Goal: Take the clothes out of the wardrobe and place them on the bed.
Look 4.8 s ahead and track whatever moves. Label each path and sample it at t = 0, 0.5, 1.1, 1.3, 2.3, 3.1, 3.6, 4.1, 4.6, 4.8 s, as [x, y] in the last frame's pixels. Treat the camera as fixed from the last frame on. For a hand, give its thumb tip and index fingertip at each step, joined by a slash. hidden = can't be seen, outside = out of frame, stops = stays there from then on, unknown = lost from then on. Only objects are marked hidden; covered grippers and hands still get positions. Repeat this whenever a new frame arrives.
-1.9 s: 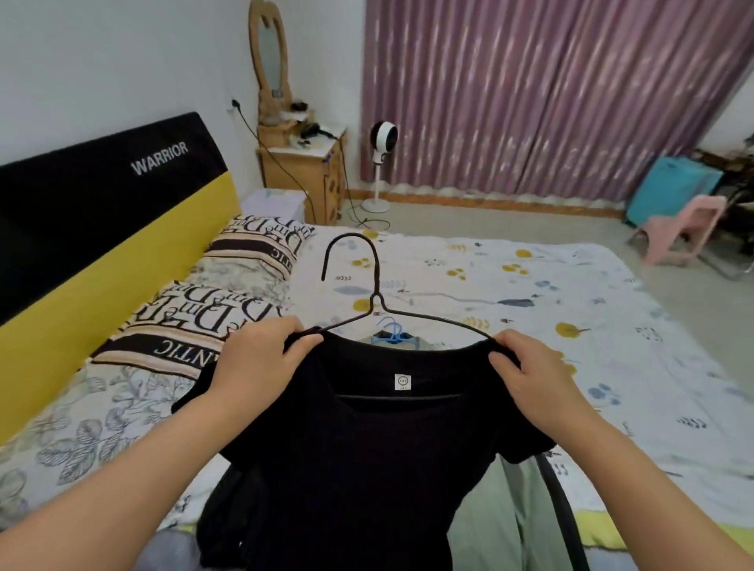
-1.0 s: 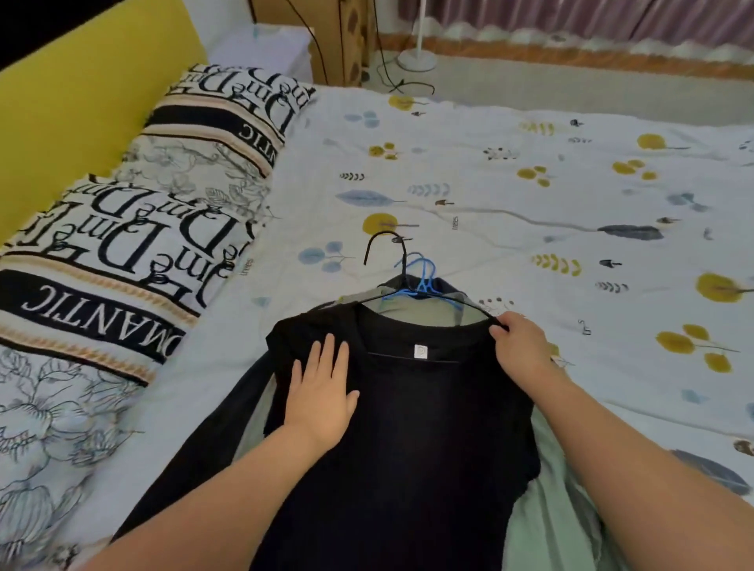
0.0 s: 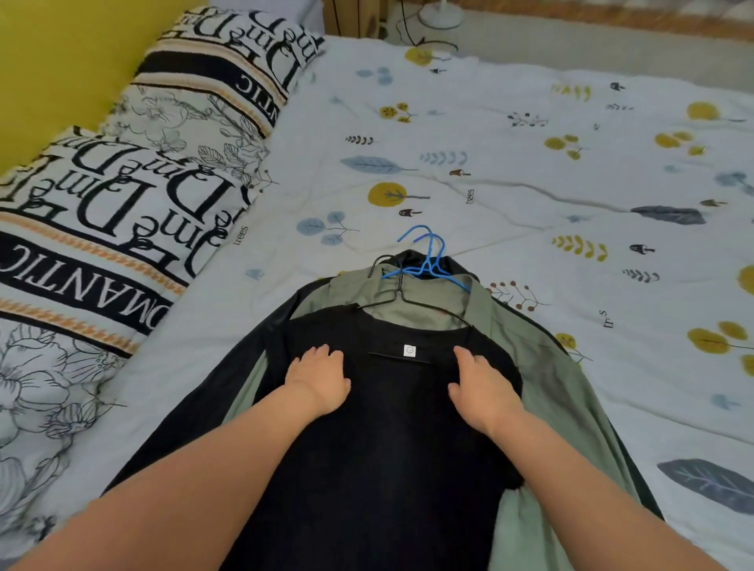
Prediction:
left hand: [348, 374]/[339, 348] [206, 513]/[219, 485] unknown
right hand: [450, 380]/[457, 346] [388, 541]/[379, 471] unknown

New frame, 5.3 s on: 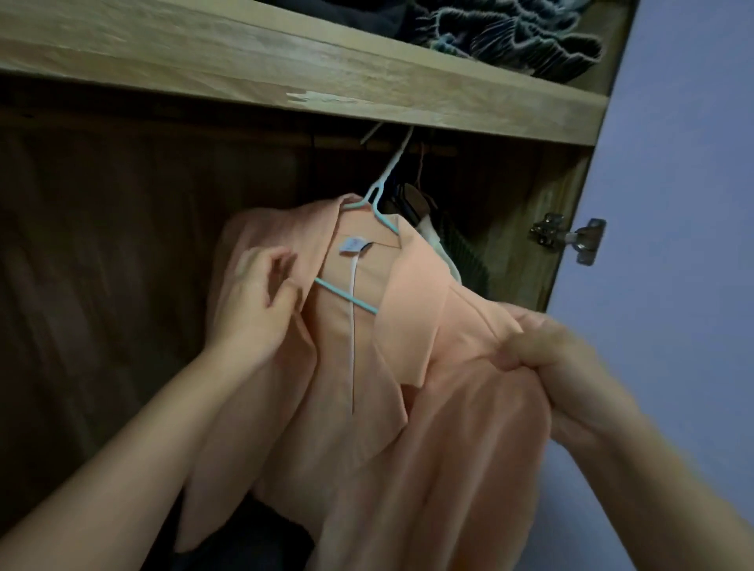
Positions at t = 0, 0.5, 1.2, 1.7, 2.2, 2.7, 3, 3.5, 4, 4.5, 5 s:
peach blazer on hanger: [371, 418] outside outside hidden hidden hidden hidden hidden hidden hidden hidden
left hand: [288, 273]/[291, 245] [526, 404]/[473, 428] outside unknown
right hand: [484, 373]/[443, 326] outside unknown

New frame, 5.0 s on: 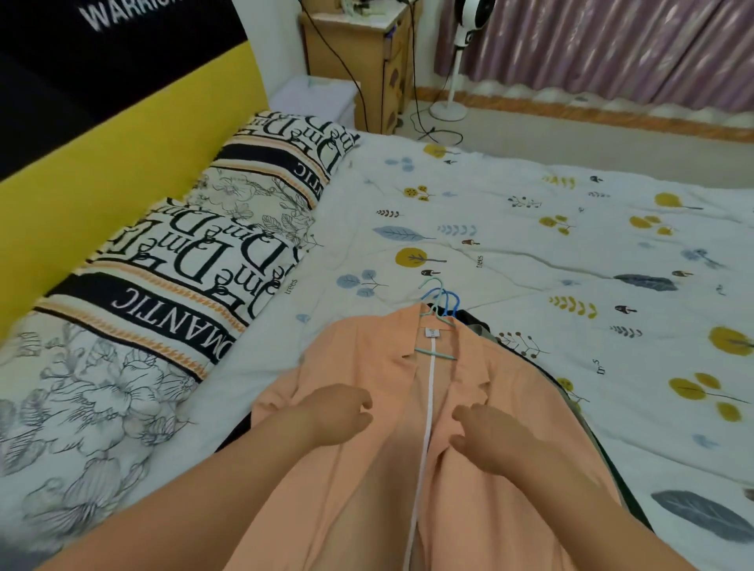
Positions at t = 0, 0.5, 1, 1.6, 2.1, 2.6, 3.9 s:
left hand: [373, 410]/[370, 397] outside unknown
right hand: [447, 429]/[450, 409] outside/[368, 566] outside unknown

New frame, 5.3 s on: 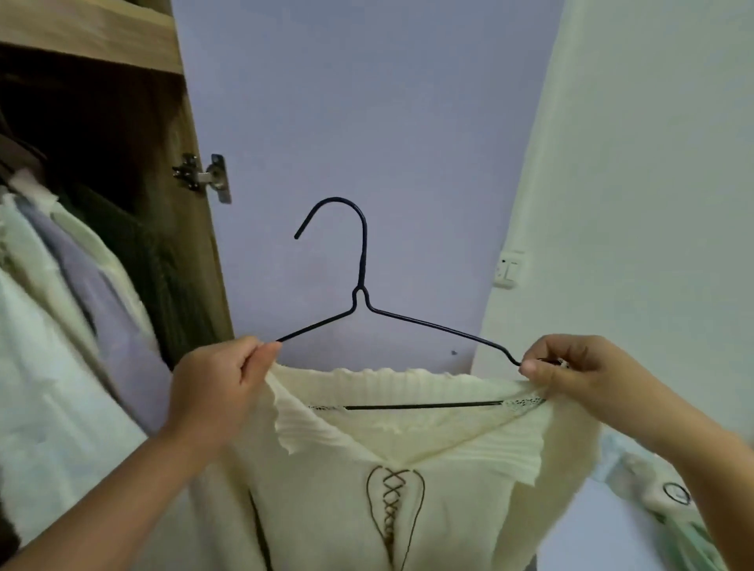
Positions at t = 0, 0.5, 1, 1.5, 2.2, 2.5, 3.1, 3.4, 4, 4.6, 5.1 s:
cream lace-up knit top on hanger: [395, 500] outside hidden hidden hidden hidden hidden hidden hidden hidden hidden
left hand: [273, 343]/[248, 380] [467, 376]/[425, 397] outside unknown
right hand: [513, 368]/[527, 386] outside unknown

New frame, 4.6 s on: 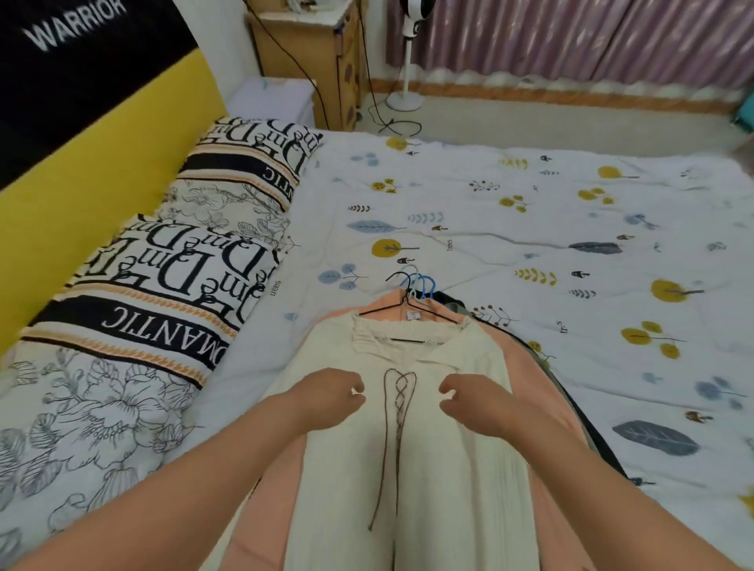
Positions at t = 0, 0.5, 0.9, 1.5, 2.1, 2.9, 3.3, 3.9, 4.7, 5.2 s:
left hand: [363, 391]/[362, 384] outside/[226, 507] outside unknown
right hand: [440, 396]/[437, 382] [466, 554]/[457, 494] outside unknown

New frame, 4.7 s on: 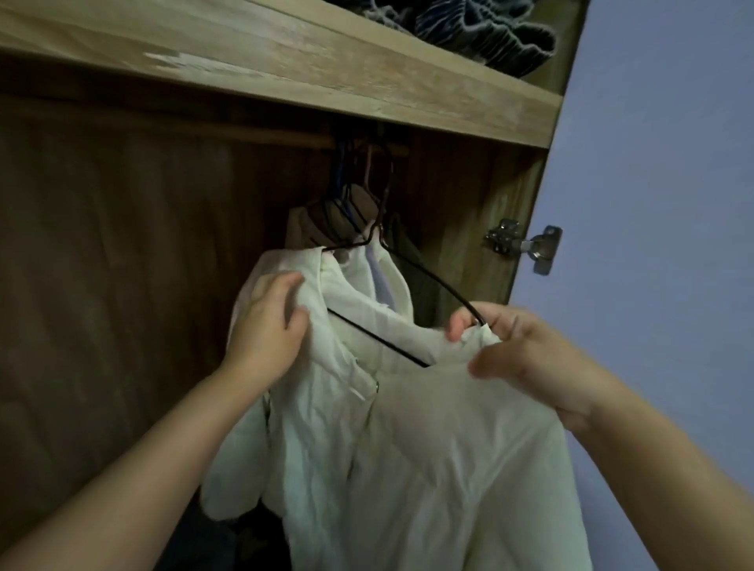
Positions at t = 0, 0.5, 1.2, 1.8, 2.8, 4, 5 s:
white padded jacket on hanger: [377, 459] outside outside hidden hidden hidden hidden
left hand: [303, 299]/[296, 264] [492, 455]/[465, 467] outside unknown
right hand: [474, 381]/[451, 354] outside unknown

